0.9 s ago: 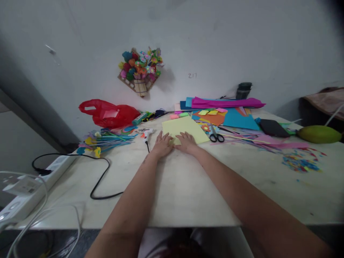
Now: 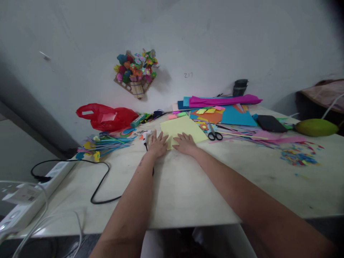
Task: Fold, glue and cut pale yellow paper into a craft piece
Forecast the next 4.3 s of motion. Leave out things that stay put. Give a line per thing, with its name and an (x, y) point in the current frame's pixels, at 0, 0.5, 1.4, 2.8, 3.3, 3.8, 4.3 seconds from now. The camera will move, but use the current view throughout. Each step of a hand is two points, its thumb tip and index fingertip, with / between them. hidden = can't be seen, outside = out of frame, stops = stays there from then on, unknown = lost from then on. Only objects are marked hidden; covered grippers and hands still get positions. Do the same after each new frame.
left hand: (167, 144)/(167, 137) (169, 145)/(169, 139) (169, 146)/(169, 138) (172, 146)/(170, 138) (170, 144)/(170, 138) (169, 146)/(170, 146) (169, 147)/(170, 146)

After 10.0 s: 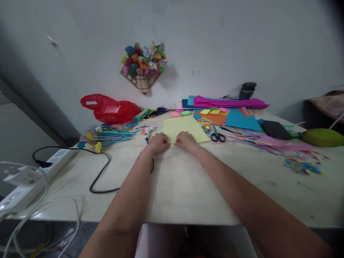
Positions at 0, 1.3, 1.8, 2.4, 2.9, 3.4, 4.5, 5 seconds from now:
left hand: (170, 145)/(166, 145) (169, 143)/(169, 135) (171, 144)/(169, 136) (169, 141)/(173, 138) (169, 143)/(171, 138) (169, 143)/(171, 138) (165, 140)/(166, 134) (175, 144)/(177, 141)
right hand: (175, 144)/(176, 143) (174, 144)/(177, 143) (174, 143)/(177, 143) (174, 143)/(172, 144) (176, 144)/(171, 147) (174, 147)/(172, 149) (183, 145)/(181, 143) (182, 144)/(180, 143)

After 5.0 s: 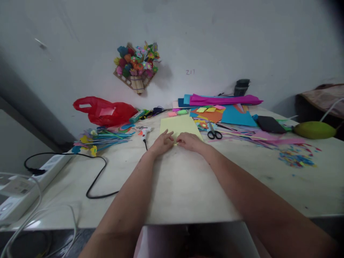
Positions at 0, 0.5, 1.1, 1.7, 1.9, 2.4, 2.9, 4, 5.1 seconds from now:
left hand: (173, 143)/(175, 141) (173, 146)/(173, 145) (173, 146)/(173, 143) (173, 145)/(172, 145) (172, 145)/(172, 145) (172, 144)/(171, 145) (171, 143)/(169, 145) (181, 135)/(179, 133) (177, 142)/(175, 137)
right hand: (179, 143)/(177, 143) (180, 142)/(177, 142) (180, 143)/(181, 146) (179, 143)/(179, 144) (179, 143)/(179, 143) (176, 142)/(180, 143) (175, 142)/(180, 142) (179, 141)/(181, 137) (182, 145)/(183, 145)

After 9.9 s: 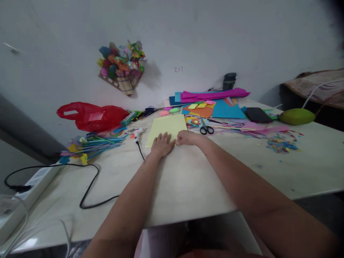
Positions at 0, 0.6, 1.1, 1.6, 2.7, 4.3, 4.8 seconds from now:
left hand: (175, 141)/(171, 135) (176, 141)/(170, 135) (173, 140)/(170, 135) (176, 141)/(170, 135) (174, 140)/(170, 135) (169, 142)/(166, 145) (169, 143)/(165, 144)
right hand: (179, 144)/(180, 145) (181, 145)/(181, 144) (181, 145)/(182, 144) (182, 144)/(183, 144) (180, 142)/(182, 143) (186, 142)/(189, 142) (187, 142)/(187, 141)

